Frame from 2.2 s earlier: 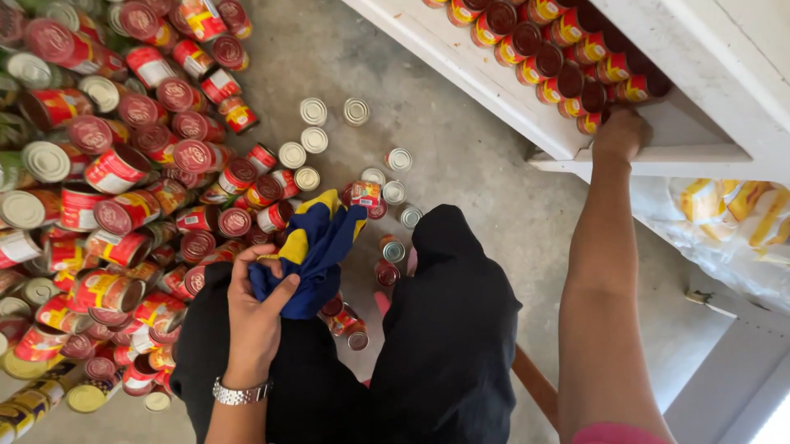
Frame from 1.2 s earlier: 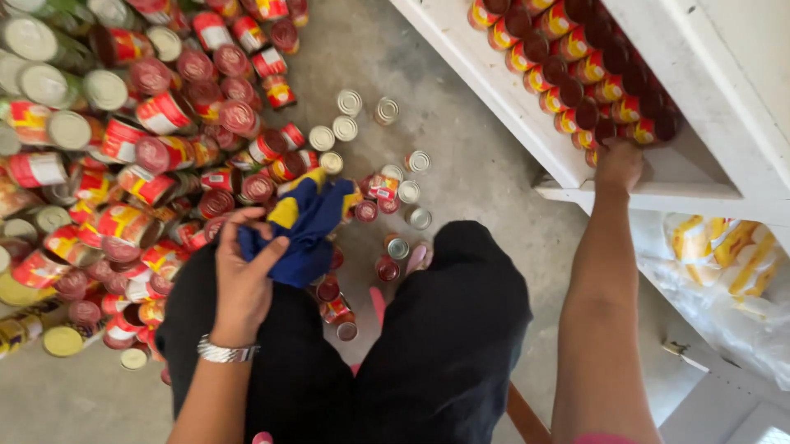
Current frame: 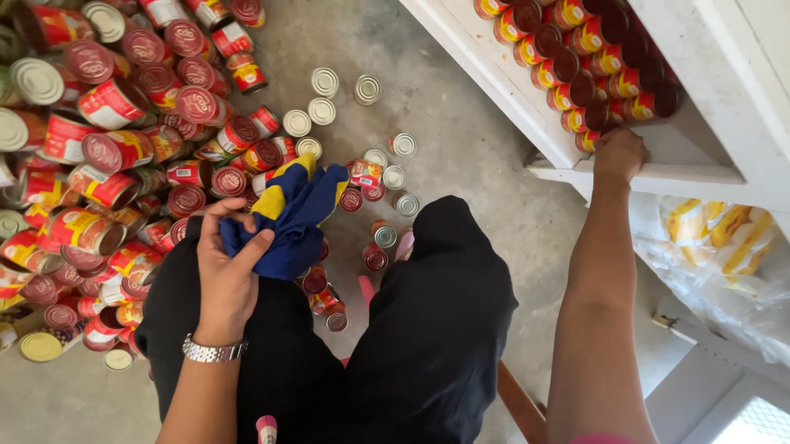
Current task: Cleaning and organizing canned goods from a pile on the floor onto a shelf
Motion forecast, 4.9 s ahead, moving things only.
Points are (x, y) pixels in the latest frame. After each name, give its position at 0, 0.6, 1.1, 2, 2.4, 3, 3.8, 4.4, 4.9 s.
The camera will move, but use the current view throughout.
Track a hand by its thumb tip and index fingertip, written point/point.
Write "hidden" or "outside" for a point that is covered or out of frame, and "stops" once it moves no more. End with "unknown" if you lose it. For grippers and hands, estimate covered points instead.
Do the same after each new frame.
blue and yellow cloth: (291, 220) (182, 239) (33, 286) (206, 254) (230, 248) (265, 291) (328, 268) (283, 290) (274, 276)
red and yellow can: (589, 141) (607, 158) stops
red and yellow can: hidden hidden hidden hidden (311, 193) (302, 288) (367, 221) (267, 249) (267, 244)
left hand: (270, 238)/(241, 203) (117, 280)/(76, 249) outside (145, 259)/(178, 237) (224, 256)/(234, 214) (248, 278)/(260, 262) (371, 355)/(337, 267) (230, 249)/(252, 223) (305, 273)/(251, 237)
right hand: (604, 144)/(608, 145) (434, 122)/(443, 120) (367, 194)/(367, 190) (352, 210)/(364, 203) (314, 208)/(327, 194) (313, 304)/(298, 275) (400, 216)/(356, 208) (259, 283)/(283, 233) (288, 265)/(272, 235)

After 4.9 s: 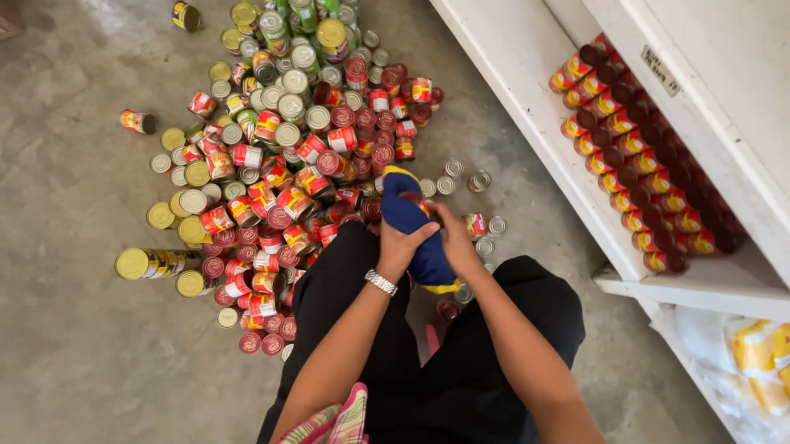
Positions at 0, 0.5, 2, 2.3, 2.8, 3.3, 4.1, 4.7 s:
blue and yellow cloth: (417, 231) (420, 237) (413, 268) (419, 265) (421, 240) (412, 280) (436, 295) (448, 272)
red and yellow can: (422, 208) (421, 201) (427, 238) (432, 221) (427, 231) (421, 241) (458, 246) (496, 241)
left hand: (442, 230)/(413, 203) (439, 220)/(428, 208) (413, 212)/(430, 216) (418, 211)/(414, 211) (449, 254)/(444, 222) (407, 209)/(417, 221) (446, 225)/(466, 233) (456, 223)/(442, 230)
right hand: (426, 230)/(425, 206) (435, 237)/(433, 198) (416, 248)/(431, 221) (437, 222)/(439, 210) (459, 221)/(439, 233) (415, 260)/(420, 234) (464, 267)/(453, 239) (515, 259)/(516, 233)

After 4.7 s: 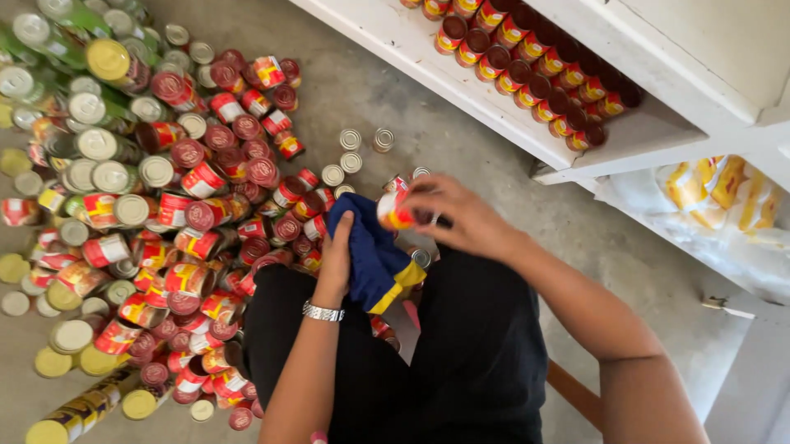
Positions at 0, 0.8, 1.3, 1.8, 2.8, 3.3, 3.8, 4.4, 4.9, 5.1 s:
blue and yellow cloth: (374, 255) (323, 207) (315, 204) (310, 204) (297, 195) (299, 210) (293, 210) (358, 226) (343, 254) (351, 241)
red and yellow can: (399, 210) outside (422, 4) outside stops
red and yellow can: (418, 258) (418, 258) (418, 258) (418, 258) (418, 258) (410, 229) (389, 236) (311, 248) (275, 259) (314, 262)
left hand: (354, 209)/(351, 213) (282, 201)/(297, 194) (271, 201)/(290, 190) (266, 202)/(283, 191) (247, 188)/(264, 179) (251, 202)/(264, 195) (250, 204)/(257, 194) (373, 230)/(354, 185) (324, 198)/(316, 182) (366, 217)/(318, 171)
right hand: (418, 229)/(405, 205) (426, 7)/outside (432, 14)/outside outside (429, 212)/(454, 195) (423, 232)/(433, 219) (406, 228)/(413, 221) (371, 212)/(373, 182) (349, 235)/(340, 221) (378, 192)/(376, 180)

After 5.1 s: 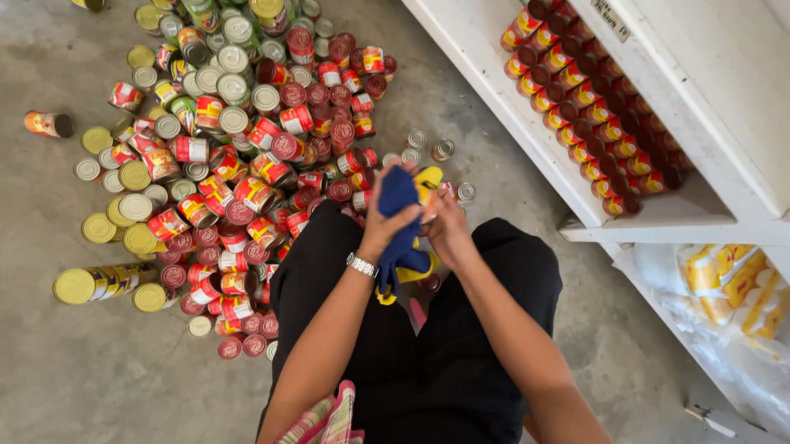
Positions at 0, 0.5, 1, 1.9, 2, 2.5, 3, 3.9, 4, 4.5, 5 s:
blue and yellow cloth: (402, 228) (401, 221) (397, 214) (405, 247) (407, 244) (418, 189) (395, 146) (385, 120) (385, 120) (381, 113) (369, 122)
red and yellow can: (428, 210) (413, 183) (418, 202) (453, 227) (466, 235) (441, 153) (446, 84) (492, 35) (493, 35) (493, 34) hidden
left hand: (427, 211)/(397, 159) (409, 189)/(396, 186) (409, 196)/(391, 181) (429, 193)/(426, 195) (440, 192)/(432, 192) (424, 178)/(421, 174) (407, 102)/(399, 115) (362, 107)/(367, 112) (362, 107)/(368, 113) (360, 102)/(367, 106) (350, 100)/(337, 112)
right hand: (436, 197)/(434, 188) (403, 213)/(415, 197) (405, 227)/(420, 191) (443, 237)/(441, 183) (452, 238)/(448, 192) (427, 171)/(446, 138) (447, 112)/(459, 70) (491, 42)/(502, 23) (489, 47)/(502, 27) (514, 53)/(514, 50) (499, 145)/(504, 145)

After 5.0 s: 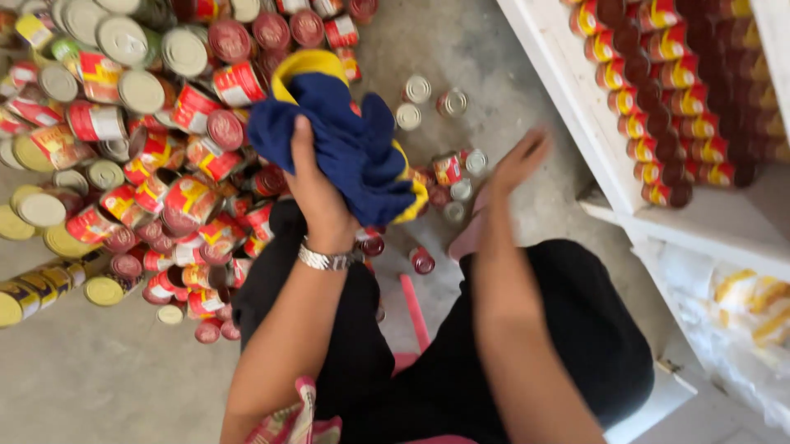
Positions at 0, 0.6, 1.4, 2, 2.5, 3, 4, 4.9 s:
blue and yellow cloth: (339, 138) (317, 189) (302, 194) (297, 206) (290, 201) (298, 186) (384, 208) (390, 214)
red can with red lid: (422, 260) (424, 236) (427, 230) (427, 230) (427, 230) (427, 230) hidden hidden
red can with silver lid: hidden (378, 303) (389, 288) (402, 270) (403, 232) (403, 232) hidden hidden
red and yellow can: hidden (375, 282) (375, 282) (375, 282) (374, 274) (389, 259) (440, 443) (437, 351)
left hand: (304, 115)/(290, 109) (266, 161)/(270, 147) (240, 175)/(264, 172) (236, 189)/(272, 176) (230, 186)/(265, 180) (239, 175)/(269, 173) (380, 233)/(389, 217) (374, 231)/(350, 212)
right hand: (531, 131)/(538, 127) (432, 237)/(441, 223) (383, 276)/(399, 268) (404, 250)/(418, 244) (374, 263)/(389, 265) (381, 257)/(401, 249) (413, 362)/(450, 306) (424, 292)/(433, 248)

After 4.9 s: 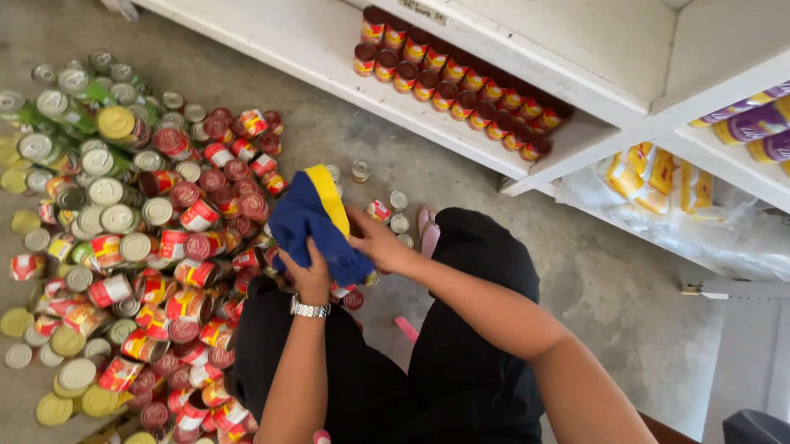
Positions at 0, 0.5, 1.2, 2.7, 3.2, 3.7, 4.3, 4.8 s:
blue and yellow cloth: (318, 226) (325, 273) (335, 260) (327, 202) (316, 180) (313, 197) (310, 204) (323, 222)
red and yellow can: (330, 244) (342, 245) (328, 238) (356, 61) hidden hidden hidden hidden
left hand: (314, 243)/(290, 236) (300, 235)/(293, 226) (319, 235)/(306, 221) (320, 199)/(324, 197) (330, 189)/(334, 191) (345, 191)/(336, 203) (347, 198)/(339, 208) (359, 222)/(349, 236)
right hand: (334, 237)/(329, 212) (337, 267)/(322, 228) (337, 252)/(323, 242) (385, 87)/(387, 55) (384, 1)/(400, 2) (374, 7)/(389, 0) (379, 0)/outside (345, 81)/(335, 77)

